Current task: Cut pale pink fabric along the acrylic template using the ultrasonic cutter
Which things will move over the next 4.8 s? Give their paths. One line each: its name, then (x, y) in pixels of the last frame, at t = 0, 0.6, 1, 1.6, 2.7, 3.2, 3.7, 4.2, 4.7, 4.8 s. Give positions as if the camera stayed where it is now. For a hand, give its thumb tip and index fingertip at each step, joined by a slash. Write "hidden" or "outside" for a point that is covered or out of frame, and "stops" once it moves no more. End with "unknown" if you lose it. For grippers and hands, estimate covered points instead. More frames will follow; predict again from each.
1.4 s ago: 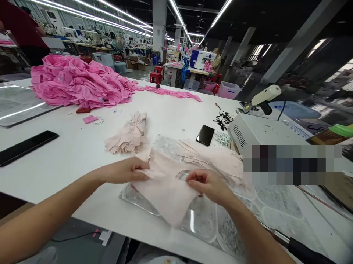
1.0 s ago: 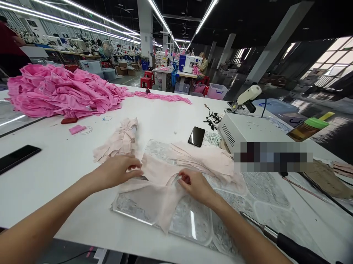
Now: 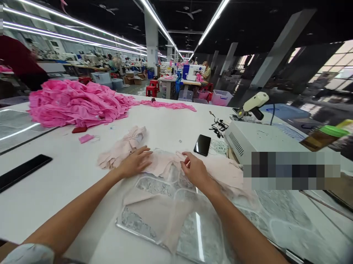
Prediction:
large pale pink fabric panel: (163, 210) (163, 210) (163, 210) (163, 210) (168, 220) (175, 225) stops
small pale pink fabric piece: (164, 163) (154, 159) stops
narrow pale pink fabric piece: hidden (216, 166) (218, 167) (228, 193) (230, 231) (240, 236) (246, 236) stops
left hand: (151, 161)/(153, 155) (207, 166)/(207, 163) (211, 159)/(209, 161) (214, 184)/(217, 191) (222, 229)/(228, 228) (244, 239)/(252, 240) (242, 244)/(248, 244) stops
right hand: (181, 162)/(183, 157) (222, 178)/(224, 175) (217, 180)/(224, 168) (252, 203)/(238, 189) (262, 239)/(266, 245) (285, 254)/(280, 254) outside unknown

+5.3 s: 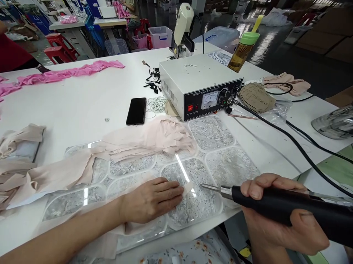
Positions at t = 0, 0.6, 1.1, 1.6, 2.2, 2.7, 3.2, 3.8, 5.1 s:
black handheld ultrasonic cutter: (301, 210) (287, 205) (286, 206) (278, 200) (281, 205) (281, 208) (278, 206) (275, 207) (268, 215)
right hand: (295, 200)/(278, 188) (273, 200)/(259, 184) (266, 198)/(257, 188) (258, 193)/(250, 181) (263, 196)/(255, 185) (260, 198)/(252, 187) (258, 196)/(250, 186) (257, 201)/(250, 188) (250, 207)/(241, 194)

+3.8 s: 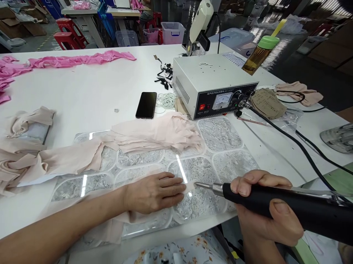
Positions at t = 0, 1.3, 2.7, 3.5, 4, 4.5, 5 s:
black handheld ultrasonic cutter: (293, 207) (289, 213) (298, 196) (323, 189) (321, 187) (316, 187) (313, 184)
large pale pink fabric panel: (115, 224) (115, 224) (129, 217) (130, 198) stops
left hand: (178, 203)/(183, 198) (178, 203)/(184, 198) (176, 194)/(181, 192) (181, 192)/(190, 184) (179, 192)/(186, 185) (178, 192)/(181, 186) (179, 192)/(179, 185)
right hand: (273, 201)/(265, 188) (265, 205)/(256, 193) (265, 183)/(263, 175) (274, 172)/(267, 166) (274, 171)/(266, 165) stops

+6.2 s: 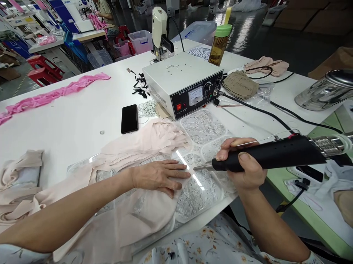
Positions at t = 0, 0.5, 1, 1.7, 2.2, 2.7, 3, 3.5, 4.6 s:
black handheld ultrasonic cutter: (270, 155) (268, 153) (271, 165) (260, 173) (253, 181) (248, 181) (241, 189) (236, 191) (235, 196)
left hand: (174, 196)/(177, 190) (174, 197)/(177, 189) (175, 197)/(178, 191) (174, 198)/(178, 192) (174, 199)/(178, 195) (174, 198)/(178, 195) (174, 198)/(178, 197) stops
right hand: (240, 153)/(236, 148) (239, 152)/(234, 146) (245, 165)/(236, 157) (232, 173)/(226, 165) (228, 179)/(222, 170) (225, 180)/(220, 172) (224, 188)/(217, 178) (218, 187)/(212, 179) (216, 195)/(208, 186)

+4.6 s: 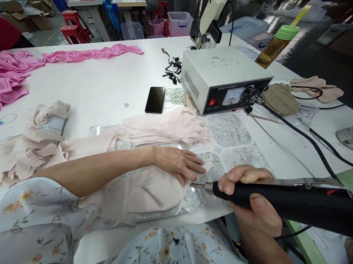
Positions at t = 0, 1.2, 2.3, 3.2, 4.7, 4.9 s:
black handheld ultrasonic cutter: (284, 201) (306, 210) (322, 210) (304, 201) (292, 197) (292, 197)
large pale pink fabric panel: (135, 192) (135, 192) (142, 187) (146, 191) (150, 190) (150, 190)
left hand: (184, 185)/(188, 186) (184, 186)/(188, 184) (171, 206)/(181, 192) (174, 201)/(190, 190) (182, 190)/(185, 190) (182, 191)/(185, 189)
right hand: (256, 194)/(247, 183) (270, 198)/(262, 186) (283, 196)/(274, 181) (270, 187)/(262, 178) (261, 185)/(254, 176) (261, 186)/(253, 177)

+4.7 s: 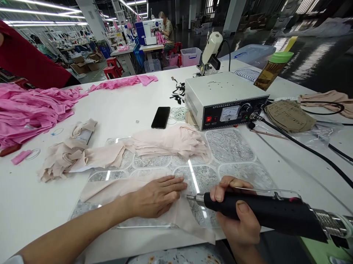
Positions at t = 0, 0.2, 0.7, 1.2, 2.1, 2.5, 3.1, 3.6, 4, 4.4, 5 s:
black handheld ultrasonic cutter: (268, 213) (267, 212) (273, 213) (271, 210) (264, 203) (264, 203) (259, 201) (264, 202) (276, 210) (280, 212) (279, 212)
left hand: (174, 201)/(179, 202) (174, 202)/(178, 202) (175, 203)/(176, 203) (174, 202)/(176, 202) (173, 204)/(176, 203) (174, 204)/(176, 203) (174, 204)/(176, 203) (174, 203)/(183, 198) (175, 204)/(190, 194) (174, 200)/(191, 189) (174, 202)/(190, 194)
right hand: (240, 198)/(234, 188) (239, 198)/(233, 190) (248, 198)/(241, 188) (242, 194)/(239, 185) (236, 189)/(235, 180) (234, 189)/(234, 183) (231, 187)/(231, 182) (236, 188)/(235, 182) (247, 197)/(241, 190) (250, 198)/(243, 190) (250, 200)/(241, 190)

